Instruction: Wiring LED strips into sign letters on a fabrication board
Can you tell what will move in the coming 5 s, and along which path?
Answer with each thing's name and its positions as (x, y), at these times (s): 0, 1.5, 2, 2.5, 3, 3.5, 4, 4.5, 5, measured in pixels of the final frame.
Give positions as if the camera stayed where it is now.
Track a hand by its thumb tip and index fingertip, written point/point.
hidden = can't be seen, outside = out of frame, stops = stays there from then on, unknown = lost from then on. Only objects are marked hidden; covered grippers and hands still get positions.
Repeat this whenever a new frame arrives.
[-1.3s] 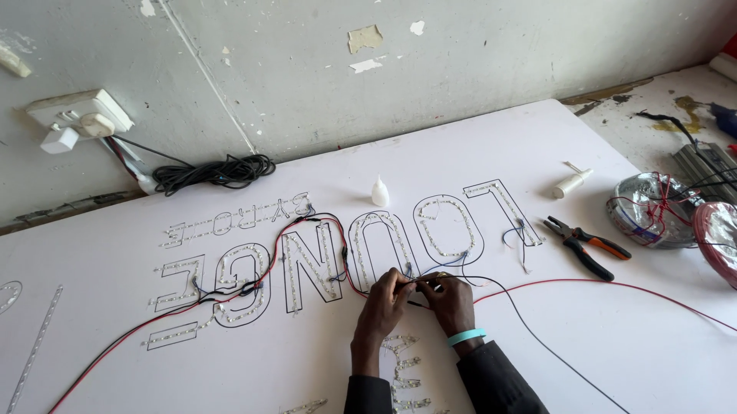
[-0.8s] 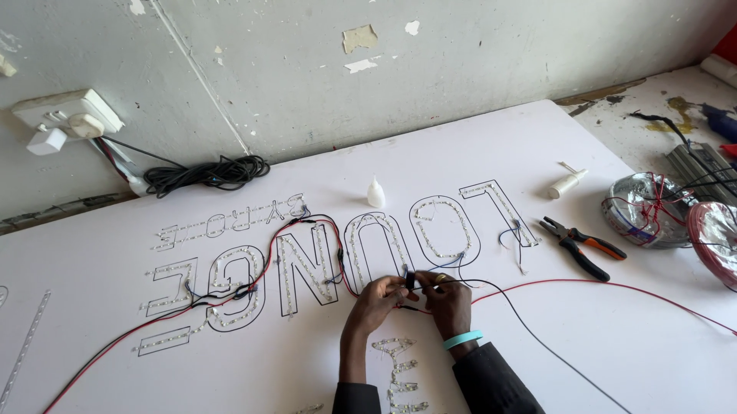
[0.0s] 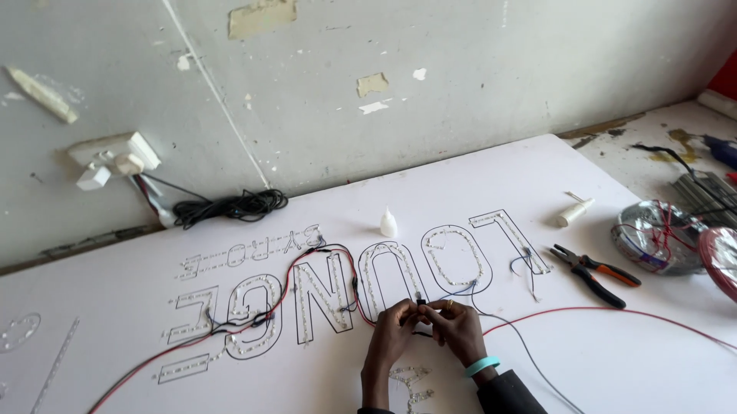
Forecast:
left hand: (425, 309)/(424, 320) (421, 319)/(413, 312) (419, 311)/(421, 318) (419, 313)/(425, 312) (410, 304)/(417, 308) (412, 302)/(418, 306) (417, 314)/(420, 319) (421, 309)/(427, 314) (418, 310)/(422, 311)
right hand: (422, 306)/(423, 312) (428, 312)/(430, 309) (431, 316)/(435, 315) (423, 319)/(425, 315) (431, 317)/(436, 320) (424, 313)/(429, 320) (431, 311)/(433, 311) (428, 310)/(439, 289) (424, 312)/(424, 305)

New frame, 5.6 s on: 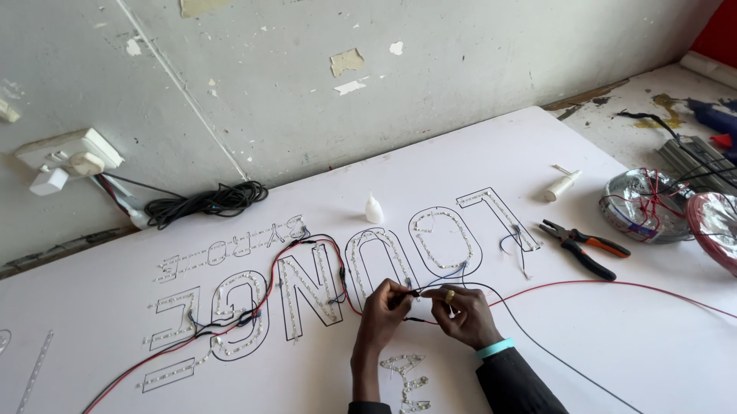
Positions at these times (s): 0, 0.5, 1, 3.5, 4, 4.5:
pliers with orange and black handles: (580, 245) (580, 245) (580, 245) (580, 245) (580, 245) (565, 227)
long black wire: (507, 307) (507, 321) (510, 323) (516, 313) stops
left hand: (414, 297)/(411, 297) (407, 297)/(407, 296) (414, 298)/(419, 304) outside unknown
right hand: (433, 299)/(422, 297) (421, 304)/(417, 299) (428, 303)/(426, 292) outside (558, 255)/(573, 236) (547, 238)/(565, 239)

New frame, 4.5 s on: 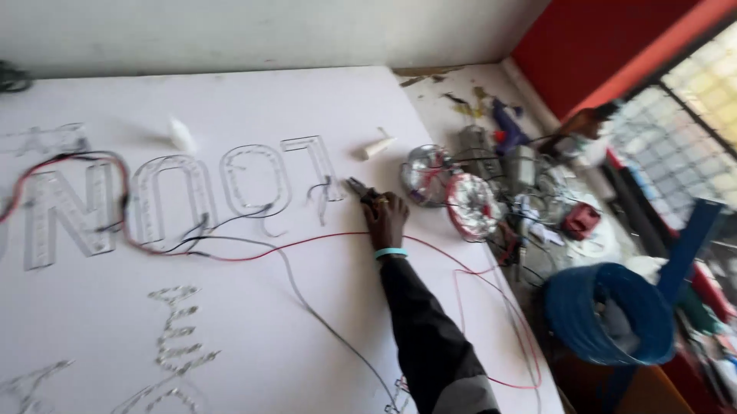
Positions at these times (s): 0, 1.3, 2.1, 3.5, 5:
pliers with orange and black handles: (371, 199) (257, 256) (298, 285) (283, 234) (290, 262)
long red wire: (263, 255) (240, 262) (244, 257) (290, 231) (268, 247)
right hand: (362, 205)/(376, 208) (260, 253)/(264, 251) (308, 274)/(297, 279) (292, 239)/(298, 235) (289, 275)/(305, 267)

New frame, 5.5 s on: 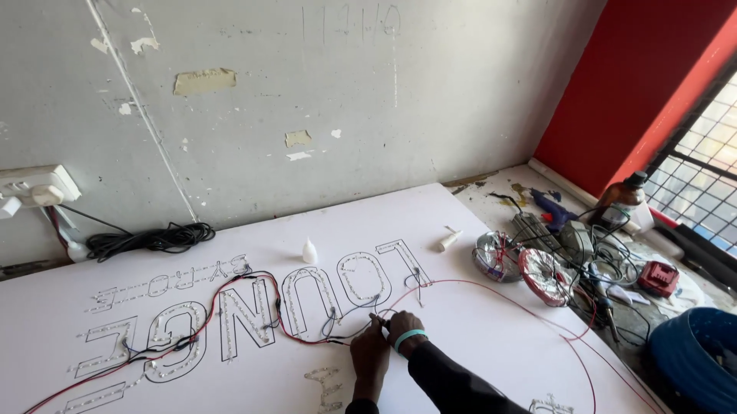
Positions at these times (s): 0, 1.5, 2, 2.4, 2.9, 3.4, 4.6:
pliers with orange and black handles: (388, 327) (472, 315) stops
long red wire: (391, 306) (381, 300) (394, 303) (396, 303) (411, 300) (413, 307) (401, 309)
left hand: (375, 332)/(380, 323) (370, 326)/(372, 314) (375, 319)/(381, 312) (376, 322)/(382, 319) (376, 319)/(382, 316) stops
right hand: (393, 333)/(396, 331) (391, 326)/(391, 323) (383, 321)/(386, 320) (389, 312)/(390, 316) (388, 312)/(390, 316) (383, 309)/(387, 315) (381, 316)/(383, 319)

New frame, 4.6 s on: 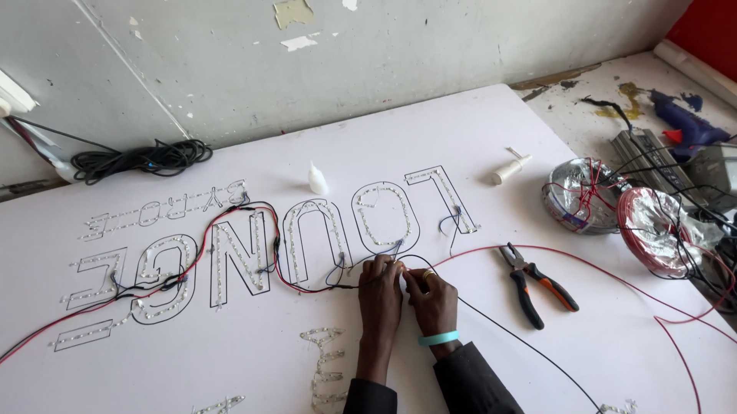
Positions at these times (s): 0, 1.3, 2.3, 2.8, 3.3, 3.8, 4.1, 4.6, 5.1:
long red wire: (431, 267) (446, 262) (450, 269) (447, 267) (449, 271) (451, 273) (450, 273) (446, 275) (443, 271)
left hand: (398, 269)/(402, 273) (392, 279)/(402, 276) (404, 275)/(414, 272) (390, 286)/(404, 281) (395, 280)/(407, 276) (402, 274)/(411, 272) (398, 273)/(407, 270) (395, 279)/(407, 275) (394, 277)/(402, 275)
right hand: (404, 274)/(406, 277) (403, 281)/(410, 276) (415, 269)/(414, 275) (422, 292)/(410, 277) (413, 272)/(412, 278) (412, 273)/(413, 278) (412, 276)/(409, 273) (415, 288)/(413, 283) (405, 279)/(408, 276)

